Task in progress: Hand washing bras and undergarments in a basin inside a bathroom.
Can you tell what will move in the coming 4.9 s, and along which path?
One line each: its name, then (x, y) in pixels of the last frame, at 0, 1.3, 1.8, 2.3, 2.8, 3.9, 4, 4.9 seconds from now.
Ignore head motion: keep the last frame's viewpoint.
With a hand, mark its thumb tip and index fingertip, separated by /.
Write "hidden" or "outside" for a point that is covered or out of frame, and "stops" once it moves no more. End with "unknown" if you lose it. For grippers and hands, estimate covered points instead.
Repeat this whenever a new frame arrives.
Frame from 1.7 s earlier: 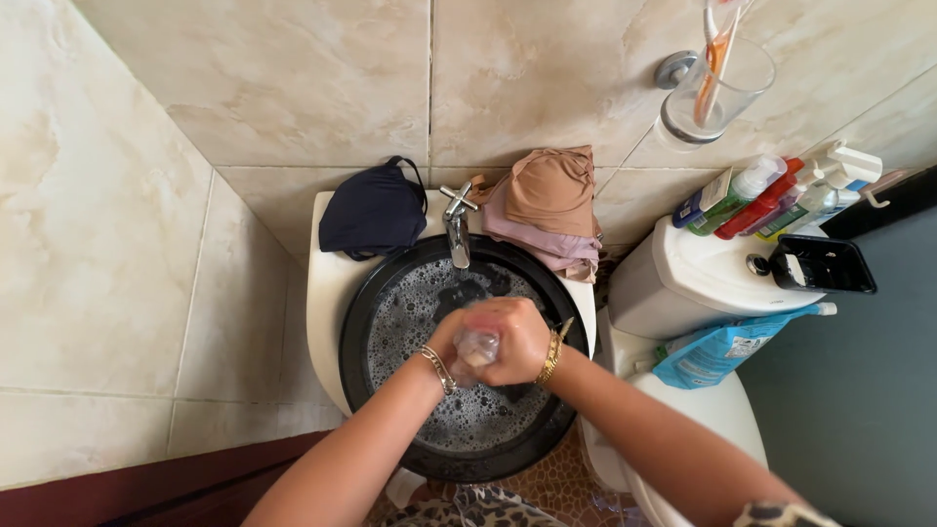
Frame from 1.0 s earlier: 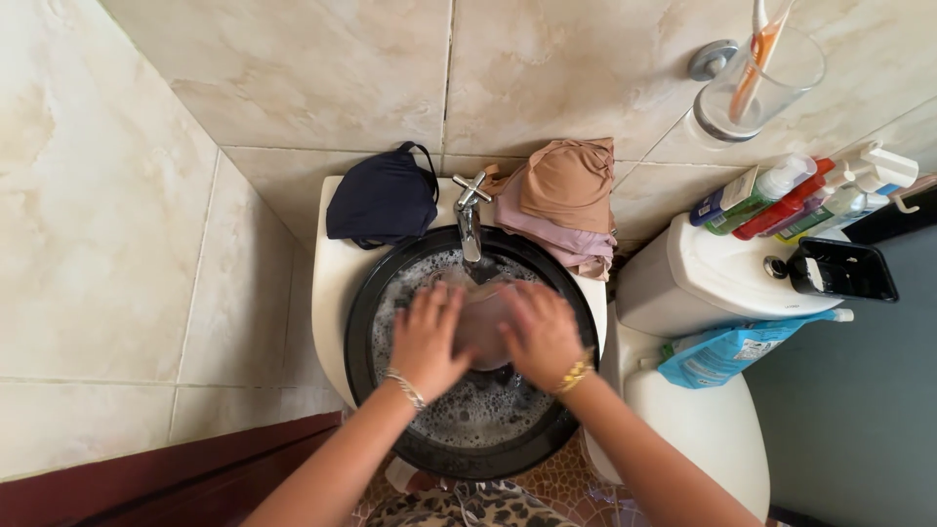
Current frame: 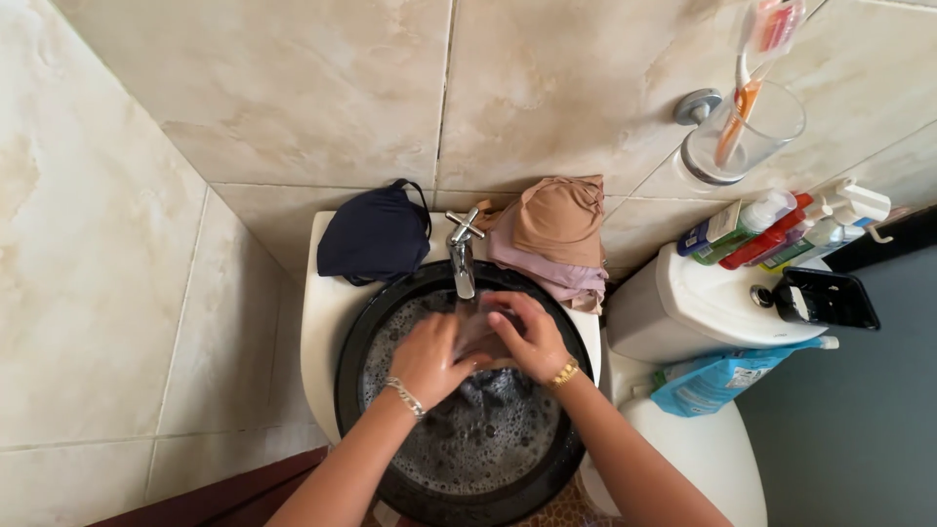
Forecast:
mauve padded bra: (477, 334) (472, 323) (470, 332) (474, 331) (474, 333) (488, 360) (481, 369) (483, 361)
left hand: (487, 368)/(461, 326) (480, 361)/(461, 313) (479, 354)/(464, 321) (491, 368)/(461, 307) (487, 360)/(466, 320) (496, 356)/(486, 315) (495, 342)/(484, 301) (451, 349)/(460, 334)
right hand: (493, 317)/(488, 300) (455, 343)/(483, 301) (466, 321)/(479, 310) (492, 315)/(490, 308) (485, 308)/(492, 318) (539, 354)/(503, 329) (491, 400)/(492, 333) (546, 329)/(503, 321)

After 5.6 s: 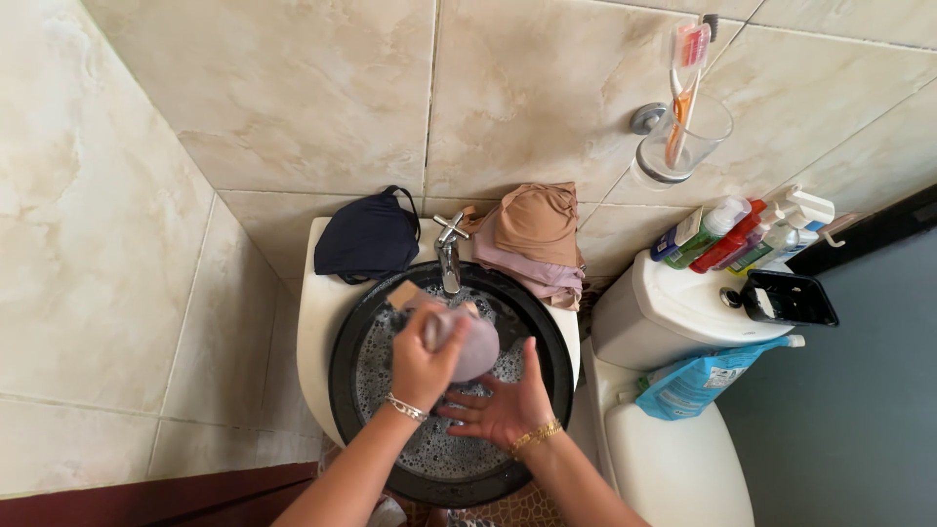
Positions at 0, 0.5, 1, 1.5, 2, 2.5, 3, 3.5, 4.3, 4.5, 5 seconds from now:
mauve padded bra: (460, 338) (473, 341) (468, 307) (466, 332) (490, 337) (467, 319) (454, 311) (361, 377) (378, 442) (389, 451) (369, 455)
round black basin: (451, 384) (451, 384) (451, 384) (451, 384) (451, 384) (451, 384) (451, 384) (465, 376) (486, 428) (503, 432) (497, 434)
left hand: (458, 316)/(454, 317) (436, 295)/(457, 308) (431, 287)/(449, 305) (461, 399)/(473, 374) (484, 344)/(473, 330) (442, 283)/(452, 291) (415, 273)/(426, 286) (343, 321)/(317, 324) (374, 374)/(365, 386) (380, 382)/(376, 398) (359, 384)/(363, 395)
right hand: (530, 337)/(469, 372) (499, 314)/(492, 313) (494, 298)/(494, 286) (539, 360)/(523, 359) (543, 313)/(479, 318) (476, 316)/(476, 307) (482, 313)/(471, 311) (560, 350)/(568, 334) (600, 389)/(592, 382) (613, 385)/(602, 382) (605, 373)/(595, 369)

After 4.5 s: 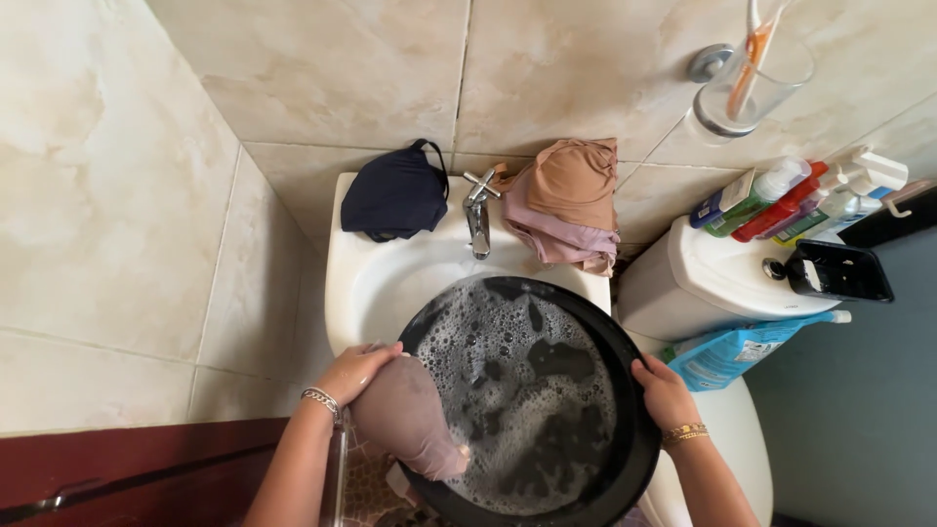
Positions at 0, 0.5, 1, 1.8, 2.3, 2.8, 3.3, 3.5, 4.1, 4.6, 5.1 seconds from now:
mauve padded bra: (406, 414) (386, 417) (350, 406) (335, 406) (344, 465) (382, 494) (431, 504) (421, 511) (379, 523) (435, 511) (488, 478)
round black basin: (518, 403) (510, 405) (484, 396) (459, 378) (469, 385) (422, 369) (404, 354) (400, 360) (410, 357) (389, 337) (377, 302)
left hand: (398, 346)/(393, 362) (377, 347)/(381, 359) (337, 330)/(360, 347) (320, 319)/(352, 323) (337, 374)/(340, 388) (334, 432)/(341, 442) (389, 461)/(389, 449) (374, 462)/(378, 463) (333, 446)/(346, 459) (385, 474)/(384, 499) (482, 448)/(459, 458)
right hand: (635, 361)/(623, 357) (628, 348)/(617, 344) (606, 353)/(595, 344) (567, 339)/(557, 332) (549, 300)/(542, 296) (544, 339)/(521, 326) (514, 375)/(506, 347) (515, 362)/(505, 336) (503, 294)/(492, 272) (513, 340)/(499, 333) (454, 337)/(437, 321)

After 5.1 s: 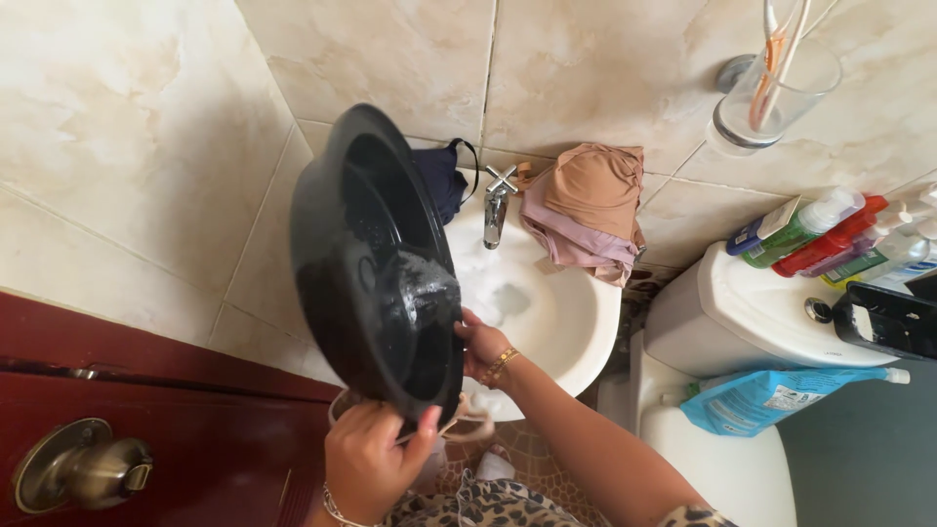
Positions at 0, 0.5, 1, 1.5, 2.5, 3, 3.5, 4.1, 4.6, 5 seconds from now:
mauve padded bra: (435, 439) (404, 441) (338, 450) (355, 444) (473, 291) (478, 278) (496, 290) (499, 289) (491, 302) (490, 300)
round black basin: (376, 271) (422, 272) (446, 340) (476, 334) (468, 324) stops
left hand: (433, 410)/(412, 416) (351, 367)/(382, 380) (312, 360)/(326, 395) (361, 353)/(360, 368) (402, 249)/(440, 262) (460, 270)/(444, 264) (472, 286)/(465, 275) (476, 255)/(482, 253) (459, 257)/(479, 269) (478, 272)/(492, 285)
right hand: (457, 323)/(444, 307) (486, 311)/(469, 320) (558, 307)/(547, 300) (596, 317)/(602, 301) (562, 310)/(577, 292) (505, 277)/(530, 275) (517, 296)/(534, 280) (527, 282)/(531, 279) (532, 279)/(516, 278) (504, 267)/(501, 294)

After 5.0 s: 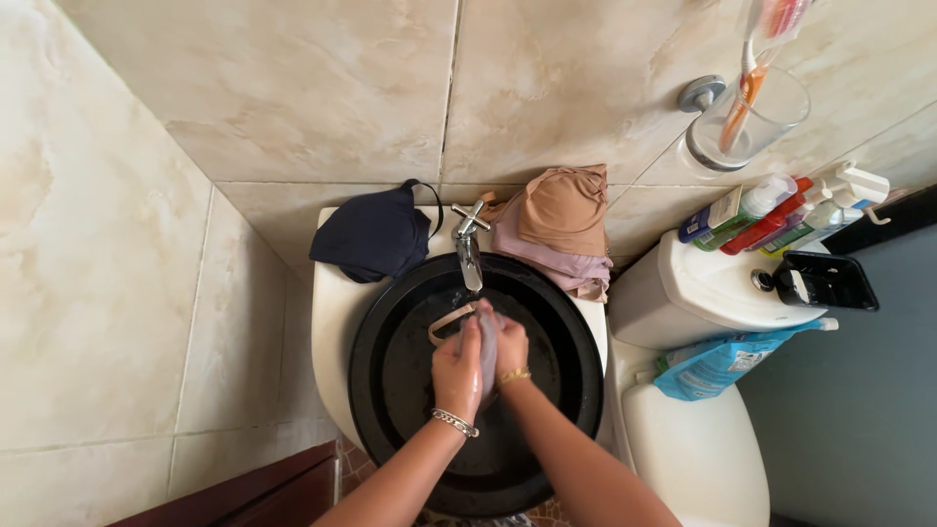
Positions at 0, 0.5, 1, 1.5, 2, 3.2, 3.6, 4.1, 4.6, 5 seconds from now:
mauve padded bra: (482, 347) (476, 346) (461, 356) (468, 357) (463, 319) (469, 331) (474, 333) (497, 358) (471, 341) (471, 330)
left hand: (468, 326)/(483, 334) (441, 298)/(447, 323) (441, 329)/(472, 341) (435, 325)/(420, 329) (420, 304)/(412, 294) (456, 309)/(428, 311) (454, 315)/(432, 297) (468, 325)/(482, 331) (460, 319)/(439, 310) (449, 305)/(440, 295)
right hand: (486, 307)/(484, 331) (502, 335)/(520, 321) (475, 362)/(465, 372) (489, 342)/(509, 322) (494, 332)/(503, 315) (489, 317)/(505, 310) (502, 328)/(504, 306) (498, 325)/(502, 323) (484, 341)/(502, 326) (501, 321)/(499, 308)

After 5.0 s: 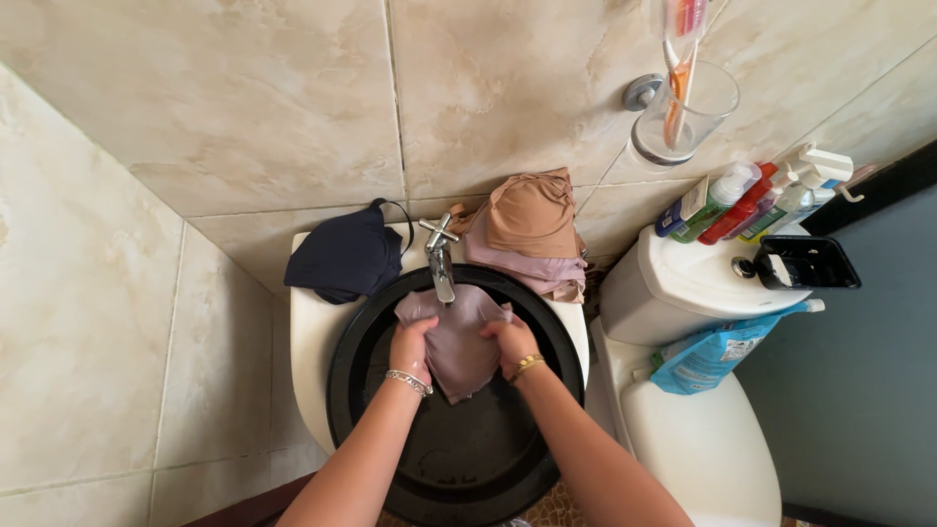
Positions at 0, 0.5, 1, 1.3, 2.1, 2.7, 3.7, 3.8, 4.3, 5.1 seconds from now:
mauve padded bra: (457, 340) (481, 362) (456, 359) (456, 340) (472, 363) (464, 374) (451, 345) (449, 339) (463, 363) (457, 343)
left hand: (433, 317)/(424, 308) (443, 328)/(468, 344) (448, 334)/(414, 318) (434, 316)/(426, 309) (451, 338)/(469, 347) (432, 330)/(446, 336) (434, 328)/(422, 316) (427, 322)/(413, 313) (428, 311)/(459, 321) (468, 336)/(454, 338)
right hand: (487, 329)/(484, 316) (483, 325)/(479, 334) (457, 342)/(487, 331) (475, 321)/(477, 320) (482, 319)/(476, 330) (487, 324)/(466, 338) (464, 331)/(476, 322) (473, 321)/(474, 321) (494, 316)/(481, 321) (550, 352)/(516, 368)

